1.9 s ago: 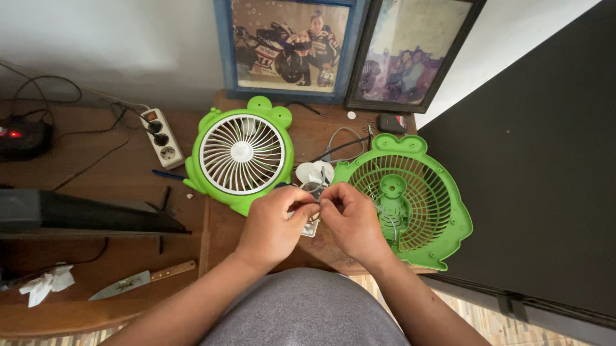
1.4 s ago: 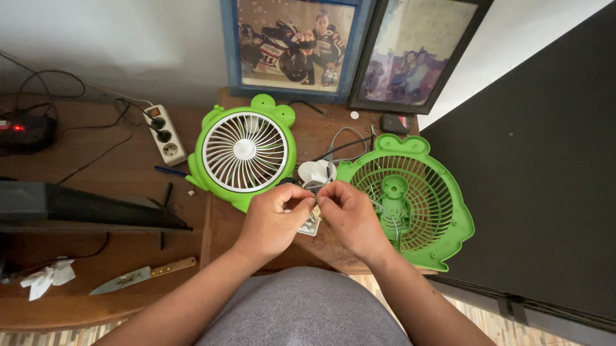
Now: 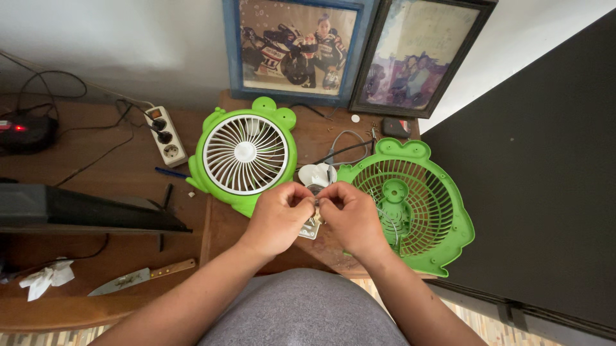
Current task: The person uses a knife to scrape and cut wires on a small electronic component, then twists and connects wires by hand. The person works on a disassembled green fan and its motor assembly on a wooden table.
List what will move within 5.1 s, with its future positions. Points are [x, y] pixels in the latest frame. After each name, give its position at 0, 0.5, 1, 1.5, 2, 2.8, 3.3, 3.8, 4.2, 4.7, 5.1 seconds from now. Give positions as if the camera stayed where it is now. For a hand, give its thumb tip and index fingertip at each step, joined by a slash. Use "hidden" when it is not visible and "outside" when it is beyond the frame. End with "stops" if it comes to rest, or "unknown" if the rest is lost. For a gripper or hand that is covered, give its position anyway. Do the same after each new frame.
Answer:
left hand: [312, 201]/[312, 200] [309, 196]/[312, 199] [314, 197]/[314, 200] [315, 204]/[314, 201] [310, 195]/[313, 199] [316, 201]/[315, 198] [322, 206]/[315, 201] [318, 208]/[314, 202] [322, 211]/[316, 205] stops
right hand: [322, 201]/[319, 201] [319, 202]/[316, 200] [321, 199]/[321, 200] [323, 204]/[324, 203] [321, 200]/[320, 199] [325, 203]/[323, 203] [331, 199]/[330, 199] [328, 205]/[326, 203] [333, 206]/[332, 205] [338, 205]/[334, 207] [334, 207]/[334, 214]

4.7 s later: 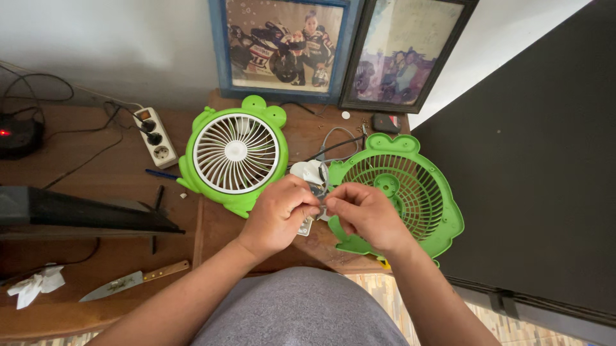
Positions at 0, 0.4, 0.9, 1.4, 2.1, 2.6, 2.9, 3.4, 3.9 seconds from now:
left hand: [318, 210]/[314, 206] [316, 210]/[312, 206] [315, 210]/[310, 204] [313, 204]/[309, 198] [318, 210]/[310, 202] [315, 209]/[305, 206] [310, 207]/[304, 201] [307, 205]/[304, 202] [303, 212]/[304, 211]
right hand: [332, 202]/[328, 205] [328, 204]/[328, 212] [331, 201]/[328, 210] [325, 202]/[320, 204] [323, 200]/[320, 201] [320, 205]/[319, 202] [317, 204]/[320, 202] [317, 201]/[315, 205] [315, 204]/[314, 209]

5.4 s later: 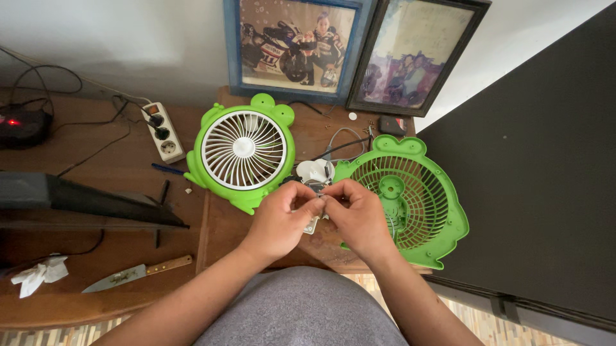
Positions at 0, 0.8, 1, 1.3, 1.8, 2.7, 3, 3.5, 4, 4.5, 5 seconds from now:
right hand: [323, 200]/[324, 199] [327, 200]/[323, 199] [326, 199]/[323, 200] [326, 202]/[324, 202] [329, 202]/[330, 202] [334, 202]/[330, 201] [332, 205]/[330, 191] [329, 210]/[331, 203] [329, 212]/[330, 210] [328, 215]/[330, 212] [329, 213]/[326, 215]

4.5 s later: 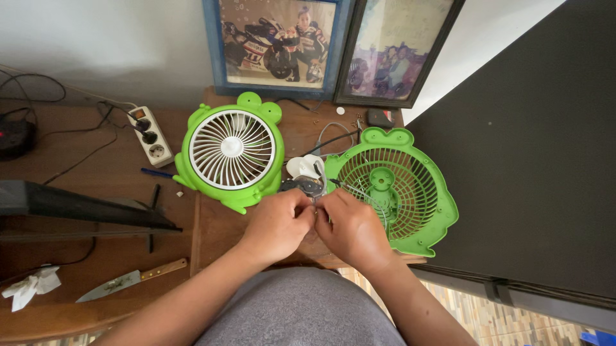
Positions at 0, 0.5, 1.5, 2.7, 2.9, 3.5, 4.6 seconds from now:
left hand: [312, 210]/[309, 208] [310, 211]/[309, 209] [315, 208]/[314, 203] [307, 219]/[310, 216] [307, 217]/[310, 215] [315, 209]/[313, 206] [301, 207]/[313, 193]
right hand: [320, 212]/[321, 208] [321, 210]/[318, 212] [325, 208]/[325, 200] [326, 215]/[320, 213] [325, 216]/[320, 211] [323, 207]/[322, 200] [324, 236]/[329, 231]

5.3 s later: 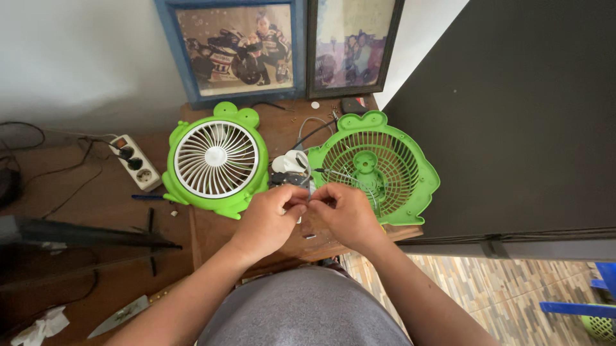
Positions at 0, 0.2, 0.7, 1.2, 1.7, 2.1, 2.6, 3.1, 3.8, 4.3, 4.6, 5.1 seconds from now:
left hand: [304, 206]/[306, 194] [306, 208]/[307, 196] [305, 199]/[305, 194] [305, 201]/[303, 197] [302, 198]/[298, 196] [302, 194]/[297, 191] [297, 194]/[294, 192] [299, 197]/[296, 194] stops
right hand: [313, 205]/[315, 201] [318, 207]/[320, 205] [327, 204]/[318, 200] [322, 203]/[319, 210] [314, 204]/[316, 199] [306, 206]/[306, 202] [310, 199]/[309, 204] [311, 198]/[312, 204] [318, 195]/[314, 200] [309, 205]/[314, 203] stops

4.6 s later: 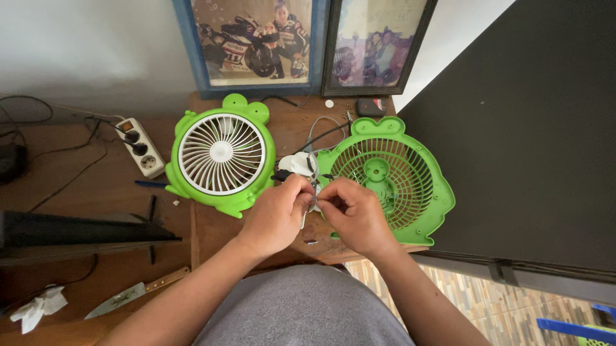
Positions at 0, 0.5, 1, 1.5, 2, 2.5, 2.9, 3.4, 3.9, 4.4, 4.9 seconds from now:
left hand: [310, 196]/[308, 192] [312, 198]/[308, 193] [319, 207]/[313, 201] [317, 208]/[314, 204] [317, 216]/[313, 207] [315, 204]/[311, 200] [314, 206]/[310, 202] [311, 219]/[306, 211] [312, 230]/[307, 221] [312, 215]/[304, 207] [294, 222]/[294, 215]
right hand: [318, 203]/[320, 200] [318, 202]/[319, 203] [329, 193]/[328, 196] [325, 197]/[325, 200] [319, 200]/[328, 203] [326, 192]/[321, 195] [320, 197]/[321, 200] [322, 215]/[324, 209] [322, 229]/[334, 217] [340, 200]/[342, 199] [350, 200]/[350, 195]

